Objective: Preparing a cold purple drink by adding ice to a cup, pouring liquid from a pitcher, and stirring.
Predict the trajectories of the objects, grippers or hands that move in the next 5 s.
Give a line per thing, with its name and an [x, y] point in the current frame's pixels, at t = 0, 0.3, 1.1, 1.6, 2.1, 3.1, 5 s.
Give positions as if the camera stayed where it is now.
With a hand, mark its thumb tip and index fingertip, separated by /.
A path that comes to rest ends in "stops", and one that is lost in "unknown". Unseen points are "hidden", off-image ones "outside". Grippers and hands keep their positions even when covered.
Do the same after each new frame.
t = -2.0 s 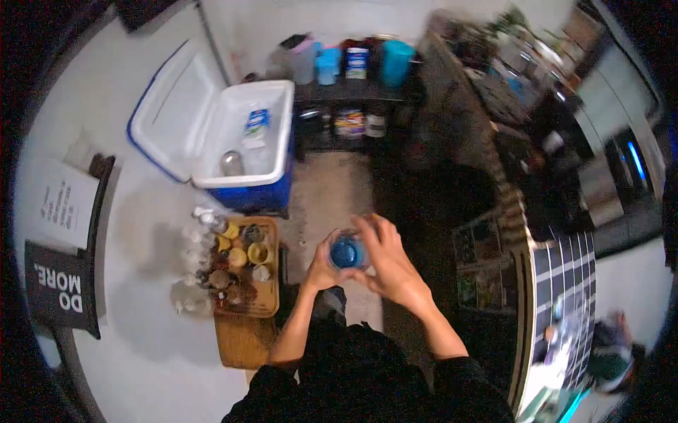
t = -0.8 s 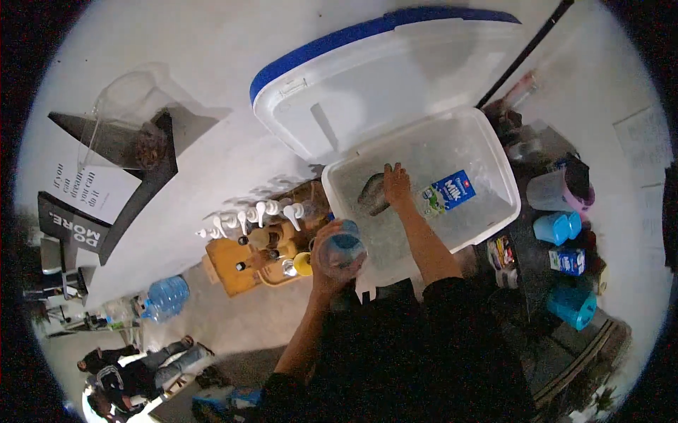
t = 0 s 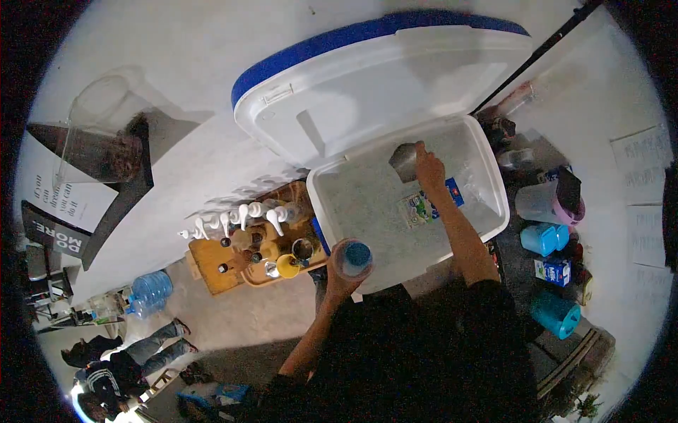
clear plastic cup with blue drink: [353, 259] [348, 259] [345, 256] [370, 232] [375, 215] [357, 241] [361, 235]
metal ice scoop: [406, 161] [392, 176] [367, 187] [397, 179] [401, 185] [383, 177] [393, 175]
left hand: [371, 264]/[352, 242] [366, 266]/[345, 244] [366, 260]/[341, 241] [386, 244]/[366, 219] [392, 223]/[374, 199] [374, 245]/[354, 225] [377, 246]/[364, 216]
right hand: [420, 162]/[420, 140] [403, 177]/[406, 157] [384, 181]/[380, 165] [416, 164]/[411, 149] [426, 177]/[420, 152] [396, 173]/[397, 154] [421, 182]/[436, 177]

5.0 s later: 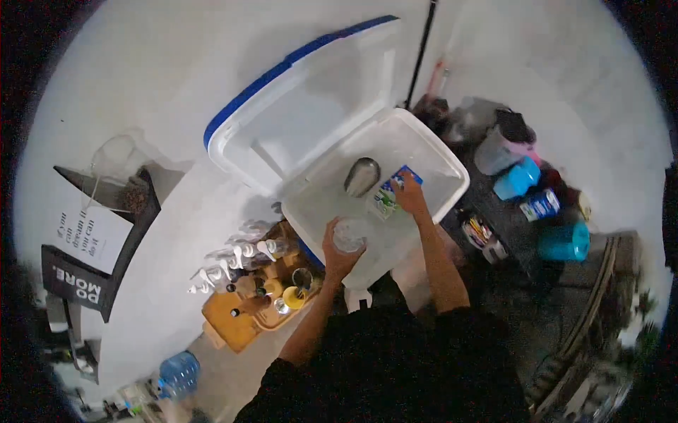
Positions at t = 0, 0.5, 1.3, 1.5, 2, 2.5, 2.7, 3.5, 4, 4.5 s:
clear plastic cup with blue drink: [349, 235] [392, 304] outside outside outside outside outside outside stops
left hand: [366, 241]/[345, 218] [404, 326]/[406, 293] outside outside outside outside outside outside unknown
right hand: [391, 179]/[403, 171] [440, 343]/[439, 340] outside outside outside unknown

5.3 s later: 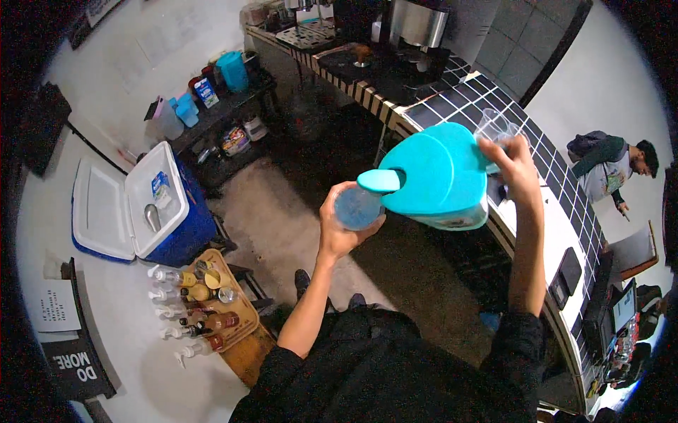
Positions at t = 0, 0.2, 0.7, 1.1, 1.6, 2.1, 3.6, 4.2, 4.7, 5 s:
clear plastic cup with blue drink: [357, 208] [368, 205] [396, 202] [407, 203] [406, 206] [406, 210] [403, 211] [408, 210] [413, 209] [396, 200]
pitcher with teal lid: [436, 178] [458, 196] [547, 258] [565, 243] [568, 231] stops
long metal spoon: [535, 186] [535, 186] [535, 186] [535, 186] [535, 186] [534, 177] [555, 189] [556, 195] [516, 186] [467, 167]
left hand: [384, 218]/[362, 186] [393, 219]/[374, 185] [417, 219]/[402, 183] [427, 219]/[411, 185] unknown
right hand: [481, 141]/[491, 150] [516, 184]/[509, 189] [579, 284]/[570, 275] [587, 266]/[579, 262] [552, 191]/[566, 196] [548, 163]/[544, 170] [577, 195]/[566, 194] [579, 209]/[569, 205] [555, 187]/[541, 190] [505, 153]/[486, 163]

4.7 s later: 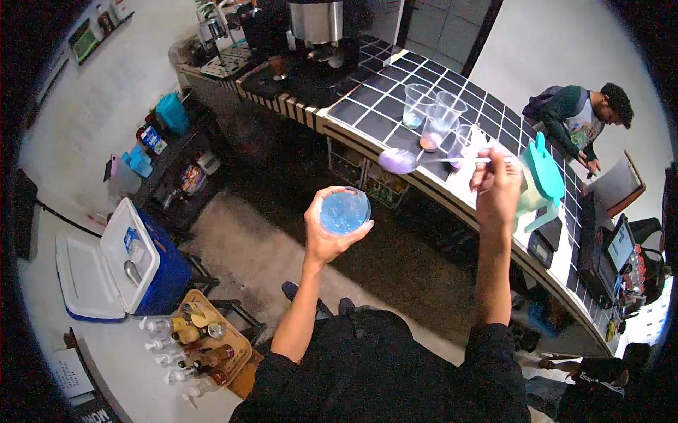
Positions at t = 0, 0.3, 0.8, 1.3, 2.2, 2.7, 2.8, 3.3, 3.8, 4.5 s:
clear plastic cup with blue drink: [344, 211] [325, 207] [264, 174] [223, 155] [220, 153] [197, 160] [190, 161] [176, 164] [172, 168] [162, 173]
long metal spoon: [443, 160] [357, 152] [212, 104] [177, 112] [183, 122] [157, 134] [154, 134] [150, 142] [146, 146] [139, 147]
left hand: [369, 224]/[346, 191] [351, 219]/[327, 187] [287, 188]/[271, 155] [239, 170]/[233, 137] [230, 168]/[227, 137] [209, 171]/[200, 145] [202, 171]/[193, 146] [188, 173]/[177, 152] [184, 174]/[173, 156] [174, 178]/[161, 160]
right hand: [497, 147]/[482, 154] [420, 128]/[403, 145] [289, 100]/[293, 113] [219, 117]/[227, 118] [222, 125]/[228, 126] [191, 126]/[200, 131] [185, 125]/[195, 131] [172, 132]/[182, 138] [161, 135]/[170, 139] [147, 131]/[157, 137]

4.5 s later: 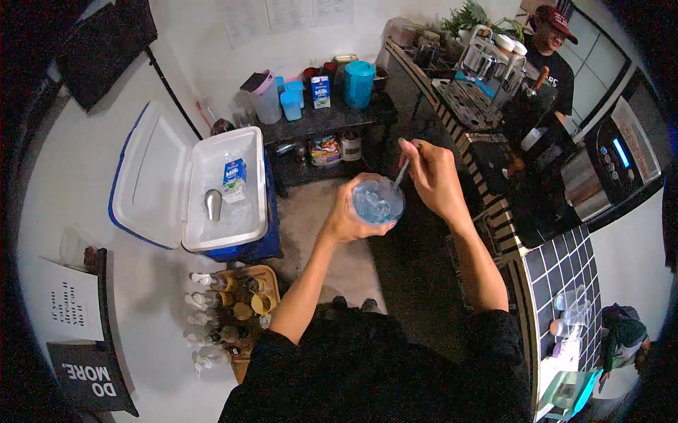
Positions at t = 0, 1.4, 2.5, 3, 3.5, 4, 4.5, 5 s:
clear plastic cup with blue drink: [377, 202] [342, 205] [336, 197] [339, 191] stops
long metal spoon: [400, 174] [355, 174] [350, 166] [350, 168] [351, 161] stops
left hand: [393, 226]/[383, 184] [362, 229]/[350, 187] [353, 220]/[344, 179] [357, 216]/[347, 174] stops
right hand: [403, 147]/[405, 162] [352, 147]/[359, 165] [344, 138]/[352, 158] [346, 140]/[356, 158] [349, 134]/[355, 154] stops

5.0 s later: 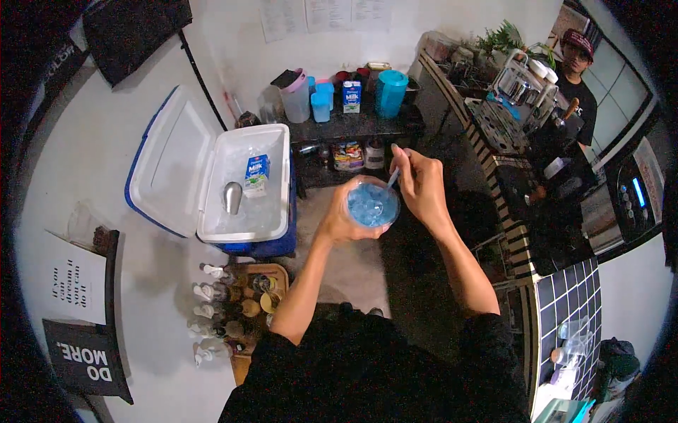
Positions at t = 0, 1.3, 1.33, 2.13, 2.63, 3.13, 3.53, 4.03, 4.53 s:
clear plastic cup with blue drink: [372, 204] [361, 202] [362, 202] [359, 204] [359, 203] [370, 206] [371, 212] [365, 212] [362, 190]
long metal spoon: [393, 178] [379, 179] [379, 177] [375, 176] [372, 177] [382, 178] [383, 182] [376, 183] [368, 167]
left hand: [386, 230]/[382, 187] [377, 227]/[372, 185] [377, 226]/[371, 184] [375, 227]/[369, 187] [378, 226]/[368, 186] [389, 228]/[375, 188] [392, 232]/[375, 191] [387, 231]/[368, 191] [383, 207]/[362, 173]
right hand: [392, 152]/[395, 171] [382, 148]/[384, 168] [382, 147]/[384, 166] [378, 148]/[380, 165] [372, 151]/[374, 165] [378, 155]/[383, 168] [378, 160]/[385, 173] [371, 161]/[373, 172] [365, 152]/[369, 159]

